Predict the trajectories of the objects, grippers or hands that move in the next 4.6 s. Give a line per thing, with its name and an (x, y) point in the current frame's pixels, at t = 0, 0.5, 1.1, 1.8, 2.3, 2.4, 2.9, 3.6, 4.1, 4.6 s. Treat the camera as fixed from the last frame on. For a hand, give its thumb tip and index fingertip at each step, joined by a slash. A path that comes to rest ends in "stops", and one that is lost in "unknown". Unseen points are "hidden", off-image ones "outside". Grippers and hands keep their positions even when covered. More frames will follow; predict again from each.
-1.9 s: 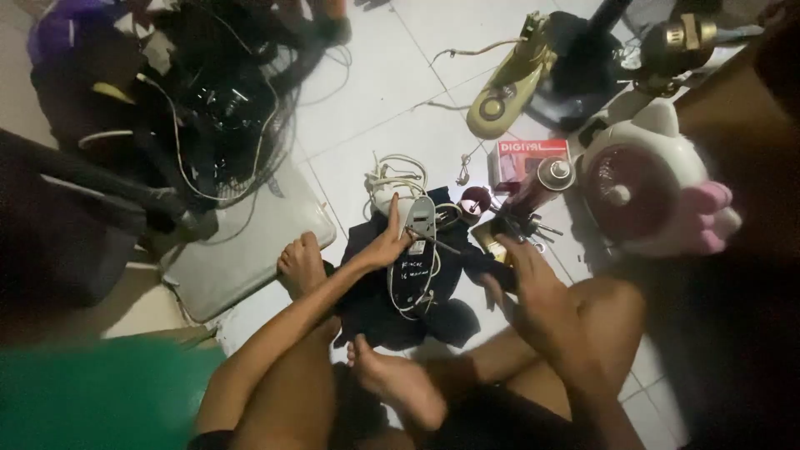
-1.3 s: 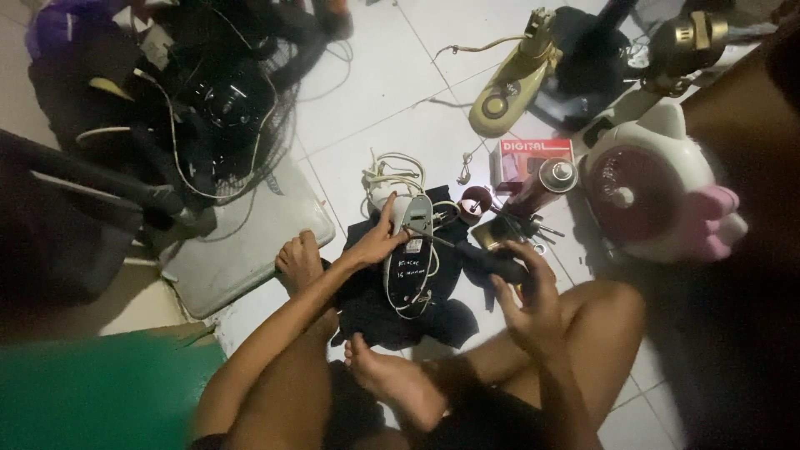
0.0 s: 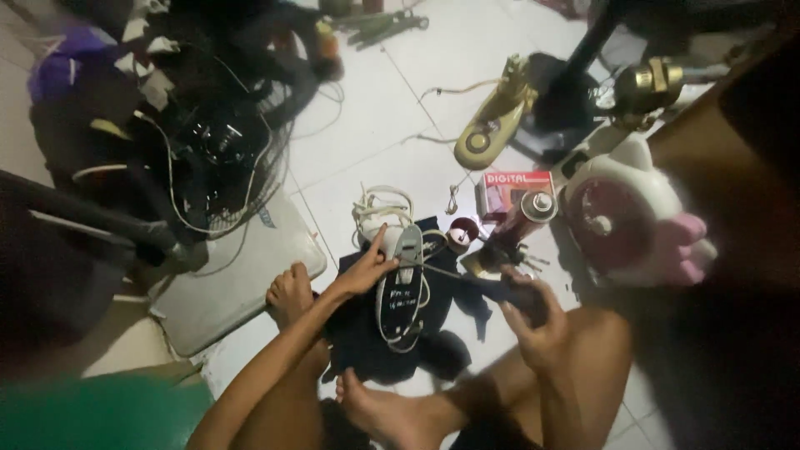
white and black fan base with cord: (400, 283) (399, 281) (399, 280) (400, 283) (397, 285) (395, 284) (395, 285) (398, 271) (387, 274) (384, 270)
long black-handled screwdriver: (482, 285) (472, 275) (477, 278) (475, 287) (471, 294) (464, 292) (464, 290) (473, 280) (456, 282) (484, 297)
left hand: (394, 263)/(386, 225) (395, 263)/(388, 225) (397, 263)/(382, 222) (398, 265)/(396, 230) (396, 262)/(391, 228) (395, 260)/(389, 227) (391, 262)/(387, 228) (338, 275)/(309, 268) (382, 255)/(385, 225) (378, 252)/(368, 217)
right hand: (502, 312)/(514, 282) (512, 306)/(518, 266) (501, 306)/(510, 265) (494, 319)/(490, 275) (497, 335)/(499, 284) (484, 323)/(511, 276) (484, 324)/(499, 279) (521, 287)/(510, 269) (473, 313)/(486, 269) (497, 326)/(502, 312)

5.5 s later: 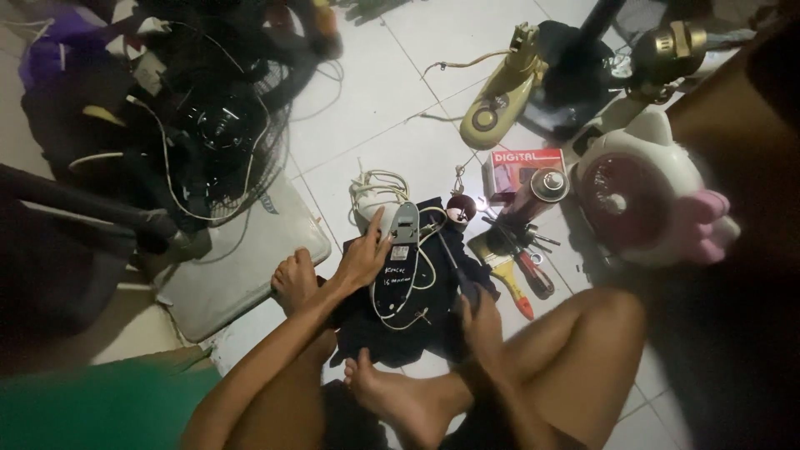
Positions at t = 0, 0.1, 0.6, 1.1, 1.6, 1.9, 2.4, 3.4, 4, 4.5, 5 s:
long black-handled screwdriver: (460, 275) (452, 278) hidden hidden hidden (440, 285) (453, 279) (465, 296) (465, 288) (466, 281) (469, 270)
left hand: (390, 240)/(383, 208) (390, 239)/(383, 207) (387, 241)/(383, 210) (387, 244)/(385, 210) (383, 239)/(378, 210) (384, 241)/(375, 212) (406, 247)/(375, 218) stops
right hand: (458, 300)/(471, 291) (448, 304)/(464, 291) (392, 237)/(397, 234) (392, 245)/(391, 238) (453, 216)/(457, 211) (444, 278)/(455, 270) (457, 300)/(471, 289) (475, 325)/(477, 302) (478, 306)/(479, 291) (470, 289)/(503, 280) (491, 288)/(482, 268)

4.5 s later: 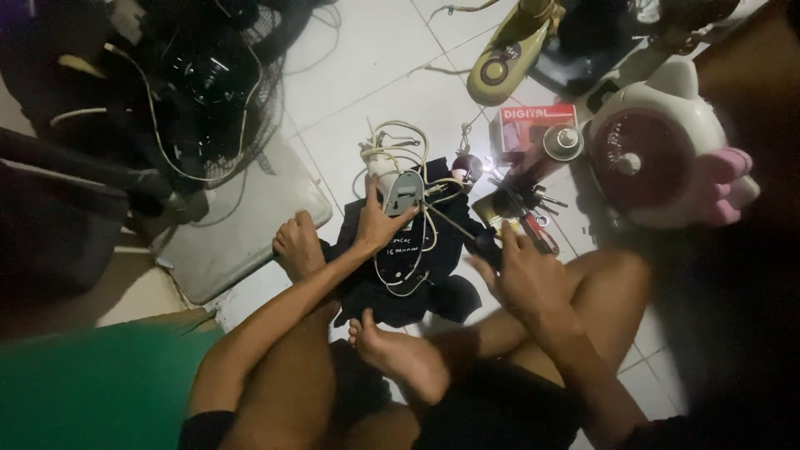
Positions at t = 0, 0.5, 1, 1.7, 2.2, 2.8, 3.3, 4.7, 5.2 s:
long black-handled screwdriver: (475, 241) (480, 230) (477, 233) (480, 230) (480, 230) (485, 229) (477, 230) stops
right hand: (480, 250)/(514, 240) (503, 249)/(494, 228) (499, 265)/(504, 224) (503, 266)/(503, 225) (502, 257)/(511, 219) (504, 249)/(517, 217) (479, 274)/(519, 209) (503, 250)/(511, 218) (501, 254)/(513, 232)

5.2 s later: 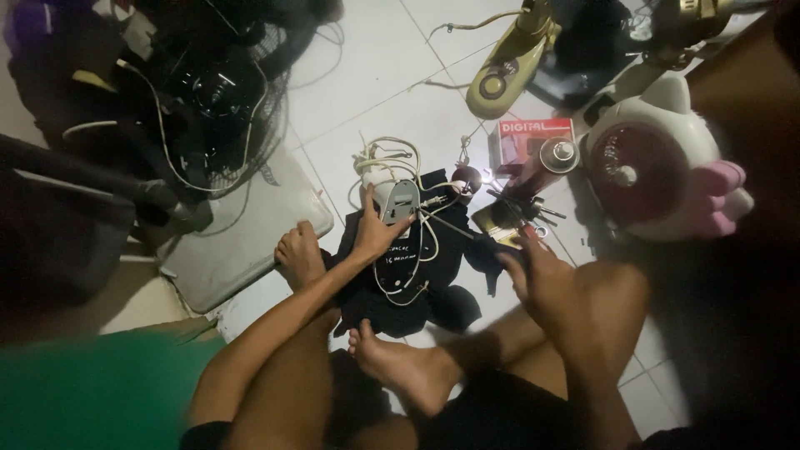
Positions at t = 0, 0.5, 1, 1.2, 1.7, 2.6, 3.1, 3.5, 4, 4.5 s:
long black-handled screwdriver: (478, 241) (486, 238) (466, 249) (449, 260) hidden hidden hidden hidden hidden hidden
gray metal mounting bracket: (401, 202) (401, 202) (401, 202) (401, 202) (401, 202) (401, 202) (399, 201) (401, 207) (406, 203) (480, 230)
left hand: (417, 213)/(371, 181) (413, 214)/(371, 183) (414, 216)/(372, 183) (415, 217)/(372, 184) (414, 216)/(372, 185) (412, 215)/(371, 185) (403, 217)/(372, 184) (408, 223)/(373, 180) (405, 228)/(375, 185) (399, 215)/(379, 177)
right hand: (501, 266)/(512, 244) (517, 270)/(514, 246) (461, 285)/(478, 270) (444, 290)/(458, 274) (416, 211)/(421, 208) (471, 189)/(473, 184) (411, 200)/(407, 183) (417, 206)/(408, 181) (419, 195)/(410, 190) (476, 218)/(473, 217)

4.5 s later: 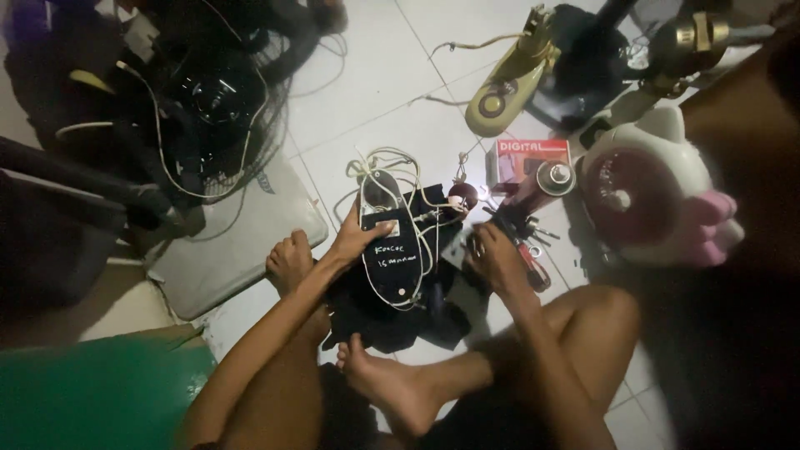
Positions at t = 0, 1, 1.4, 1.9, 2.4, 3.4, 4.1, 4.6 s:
white and black fan base with cord: (389, 240) (380, 222) (397, 216) (402, 210) (402, 226) (416, 231) (409, 231) (404, 238)
long black-handled screwdriver: hidden hidden hidden (524, 298) (483, 296) (474, 320) (466, 316) (469, 300)
gray metal mounting bracket: (478, 247) (465, 271) stops
left hand: (397, 230)/(378, 190) (371, 202)/(379, 201) (386, 198)/(397, 201) (396, 195)/(396, 189) (408, 222)/(402, 211) (419, 238)/(417, 224) (415, 240)/(401, 226) (423, 244)/(401, 218)
right hand: (474, 236)/(471, 234) (432, 293)/(450, 259) (464, 306)/(466, 279) (536, 335)/(533, 297) (494, 335)/(490, 291) (491, 361)/(479, 314) (477, 346)/(469, 305) (494, 306)/(472, 307)

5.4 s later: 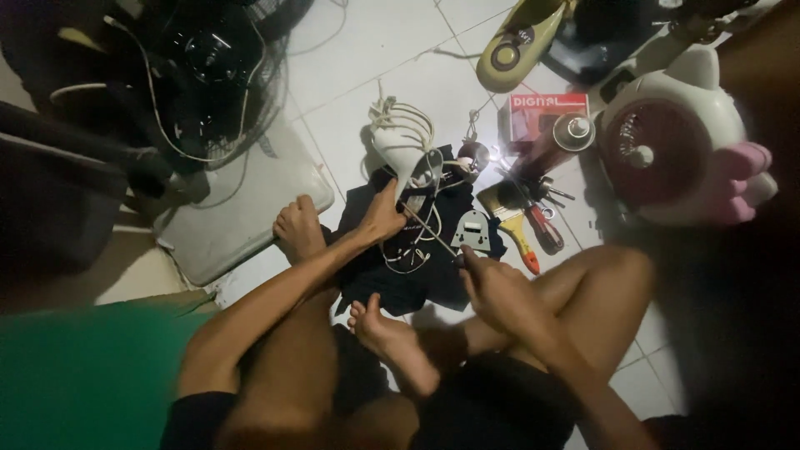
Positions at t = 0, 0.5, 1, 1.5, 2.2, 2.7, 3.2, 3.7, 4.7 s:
long black-handled screwdriver: (459, 257) (460, 245) (461, 238) (462, 235) (464, 229) (461, 233) (468, 226) stops
left hand: (420, 205)/(401, 176) (422, 205)/(405, 191) (420, 203)/(403, 191) (422, 201)/(405, 187) (404, 198)/(397, 159) (402, 199)/(396, 162) (402, 198)/(407, 182) stops
right hand: (458, 278)/(461, 255) (464, 246)/(479, 249) (484, 260)/(461, 230) (480, 255)/(491, 235) (484, 264)/(486, 223) (483, 270)/(492, 228) (503, 257)/(511, 222) (498, 252)/(503, 226) (504, 247)/(508, 223)

